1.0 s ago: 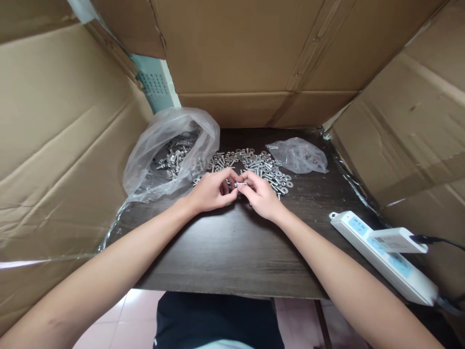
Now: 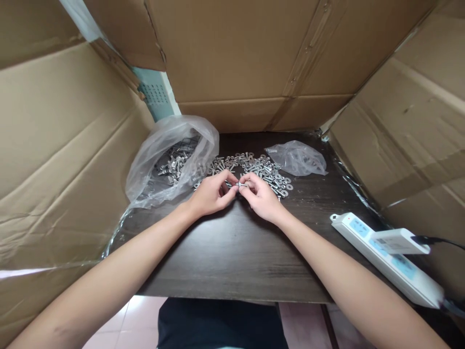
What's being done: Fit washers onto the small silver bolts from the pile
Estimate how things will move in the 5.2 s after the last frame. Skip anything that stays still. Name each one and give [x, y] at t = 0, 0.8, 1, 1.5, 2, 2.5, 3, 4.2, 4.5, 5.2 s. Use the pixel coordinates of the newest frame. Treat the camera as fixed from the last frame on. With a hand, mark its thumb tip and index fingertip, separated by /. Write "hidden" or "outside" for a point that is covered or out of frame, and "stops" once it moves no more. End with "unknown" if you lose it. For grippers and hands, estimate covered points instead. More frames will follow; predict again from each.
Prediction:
small silver bolt with washer: [239, 184] [237, 188] [228, 182] hidden hidden hidden hidden hidden hidden hidden
small silver bolt: hidden hidden hidden [228, 186] [227, 189] [230, 195] [232, 193] [238, 186] [236, 184] [234, 202]
small silver washer: hidden hidden hidden hidden hidden hidden hidden [231, 180] [233, 182] [232, 205]
left hand: [237, 187]/[237, 184] [237, 193]/[244, 181] [226, 183]/[226, 180] [174, 157]/[175, 148] [215, 178]/[218, 173] [214, 177]/[217, 171] [216, 176]/[215, 175] [231, 182]/[233, 175] [233, 184]/[233, 175] [209, 172]/[215, 166]
right hand: [239, 186]/[240, 186] [239, 184]/[237, 187] [238, 189]/[236, 187] [236, 190]/[235, 195] [233, 194]/[229, 193] [233, 196]/[231, 199] [236, 194]/[228, 190] [240, 186]/[236, 187] [240, 186]/[238, 187] [236, 206]/[231, 207]

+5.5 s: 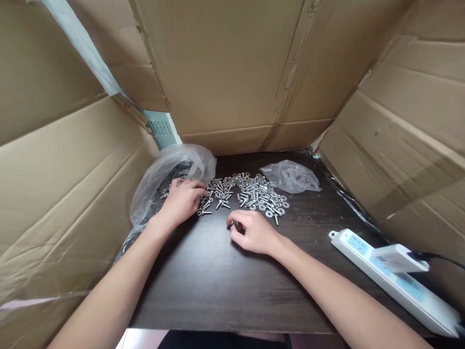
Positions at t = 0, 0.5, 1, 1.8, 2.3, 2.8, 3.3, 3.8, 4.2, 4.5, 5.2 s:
small silver bolt: [232, 224] [231, 224] [229, 223] [231, 208] [229, 207] [232, 206] [232, 206] [227, 220] [225, 221] [228, 209] [228, 208]
small silver washer: [230, 227] [230, 227] [228, 226] hidden hidden hidden hidden [226, 223] [225, 224] [228, 211] [228, 210]
left hand: [197, 195]/[207, 197] [198, 199]/[204, 199] [204, 197]/[204, 198] [229, 207]/[234, 205] [225, 205]/[231, 203] [227, 208]/[233, 205] [224, 204]/[230, 201] [216, 200]/[224, 195] [215, 199]/[219, 197] [226, 205]/[230, 203] [226, 206]/[228, 204]
right hand: [236, 229]/[229, 227] [235, 229]/[229, 228] [232, 226]/[227, 227] [235, 210]/[232, 211] [233, 211]/[229, 209] [233, 209]/[233, 205] [235, 209]/[239, 216] [228, 223]/[233, 227] [228, 224]/[231, 227] [230, 212]/[232, 216] [230, 212]/[231, 215]

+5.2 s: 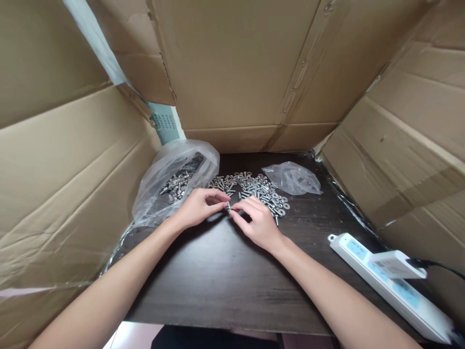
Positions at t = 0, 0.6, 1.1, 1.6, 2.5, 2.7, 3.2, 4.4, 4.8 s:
left hand: [228, 204]/[230, 202] [228, 203]/[230, 201] [228, 200]/[231, 199] [229, 200]/[233, 195] [230, 199]/[234, 197] [231, 200]/[235, 193] [237, 203]/[238, 194] [232, 200]/[232, 195] [233, 197]/[229, 195]
right hand: [232, 211]/[232, 214] [233, 209]/[233, 211] [234, 207]/[233, 209] [235, 207]/[234, 210] [234, 207]/[234, 211] [235, 207]/[235, 209] [237, 206]/[237, 209] [237, 207]/[233, 206] [238, 206]/[235, 205]

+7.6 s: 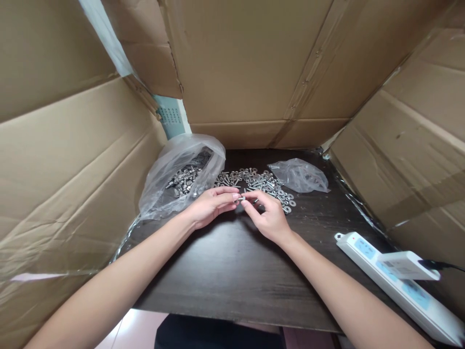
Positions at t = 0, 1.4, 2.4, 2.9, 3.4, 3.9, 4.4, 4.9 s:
right hand: [244, 201]/[241, 199] [245, 201]/[239, 197] [245, 201]/[240, 197] [246, 201]/[239, 196] [244, 200]/[240, 196] [249, 197]/[246, 198] [250, 199]/[249, 222] [245, 198]/[250, 214]

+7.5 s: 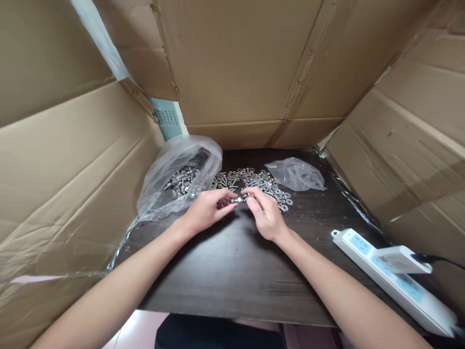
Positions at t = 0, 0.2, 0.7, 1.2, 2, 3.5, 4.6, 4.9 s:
right hand: [248, 197]/[241, 199] [245, 198]/[248, 217] [245, 204]/[237, 197] [243, 204]/[234, 196] [242, 203]/[238, 203] [241, 204]/[242, 213] [243, 197]/[249, 214] [244, 201]/[241, 200]

